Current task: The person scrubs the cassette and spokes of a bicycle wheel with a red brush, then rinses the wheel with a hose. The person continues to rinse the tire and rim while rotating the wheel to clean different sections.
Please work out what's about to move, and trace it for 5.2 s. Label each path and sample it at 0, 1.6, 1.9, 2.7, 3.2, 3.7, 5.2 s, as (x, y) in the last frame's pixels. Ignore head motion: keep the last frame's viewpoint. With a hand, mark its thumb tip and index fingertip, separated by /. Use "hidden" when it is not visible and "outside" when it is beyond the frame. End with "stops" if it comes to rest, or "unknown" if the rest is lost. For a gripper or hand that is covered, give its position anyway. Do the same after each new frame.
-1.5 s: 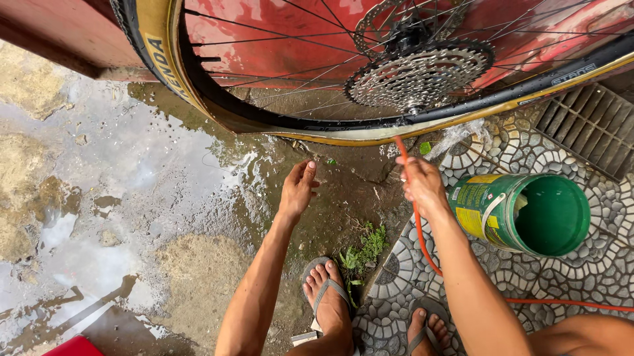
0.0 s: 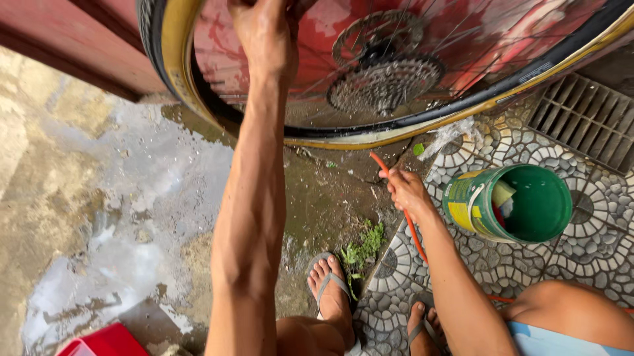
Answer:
bicycle wheel with tan-wall tire: (381, 64) hidden (370, 69) (368, 77) (365, 76) (365, 73) (385, 72)
orange hose: (384, 170) (367, 193) (385, 173) (381, 163) (361, 167) (346, 166) (296, 172)
right hand: (392, 171)/(380, 177) (372, 194)/(364, 196) (385, 178)/(383, 168) (385, 172)/(384, 161) (371, 176)/(365, 165) (357, 174)/(351, 163) (302, 179)/(300, 168)

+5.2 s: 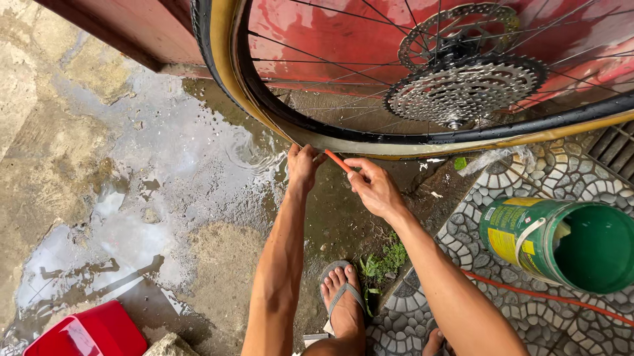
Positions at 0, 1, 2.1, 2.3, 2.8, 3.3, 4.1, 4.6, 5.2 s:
orange hose: (344, 165) (334, 144) (320, 138) (326, 138) (316, 135) (326, 142) (311, 138) (315, 136) (307, 139)
left hand: (311, 147)/(313, 138) (308, 126)/(281, 125) (295, 140)/(295, 126) stops
right hand: (350, 174)/(347, 161) (340, 149)/(338, 148) (333, 137)/(330, 141) (333, 136)/(330, 141) (330, 138)/(329, 143) (334, 141)/(332, 142) (320, 143)/(320, 149) (324, 141)/(321, 137) (320, 146)/(319, 143)

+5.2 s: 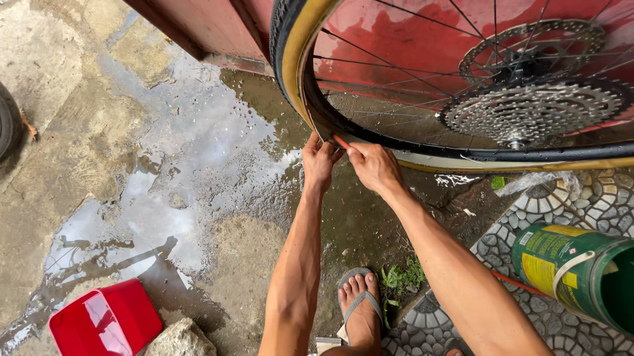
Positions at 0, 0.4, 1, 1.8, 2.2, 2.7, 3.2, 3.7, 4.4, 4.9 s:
bicycle wheel with tan-wall tire: (520, 84) (520, 83) (520, 83) (522, 85) (520, 85) (518, 82) (515, 84) (517, 87) (507, 84) (510, 90)
orange hose: (344, 143) (342, 142) (340, 140) (346, 147) (357, 153) (342, 148) (375, 162) (500, 173) (431, 165) (460, 228)
left hand: (332, 139)/(333, 127) (332, 140)/(333, 126) (331, 140)/(332, 126) (331, 139)/(333, 126) (329, 141)/(331, 126) (330, 141)/(333, 129) (329, 142)/(331, 128) (333, 140)/(329, 125) (350, 149)/(344, 143) (353, 149)/(346, 142)
right hand: (357, 152)/(354, 149) (354, 150)/(350, 147) (354, 150)/(349, 145) (360, 152)/(357, 157) (365, 155)/(362, 159) (356, 152)/(351, 155) (388, 169)/(385, 172) (494, 184)/(495, 189) (443, 178)/(432, 163) (411, 177)/(411, 180)

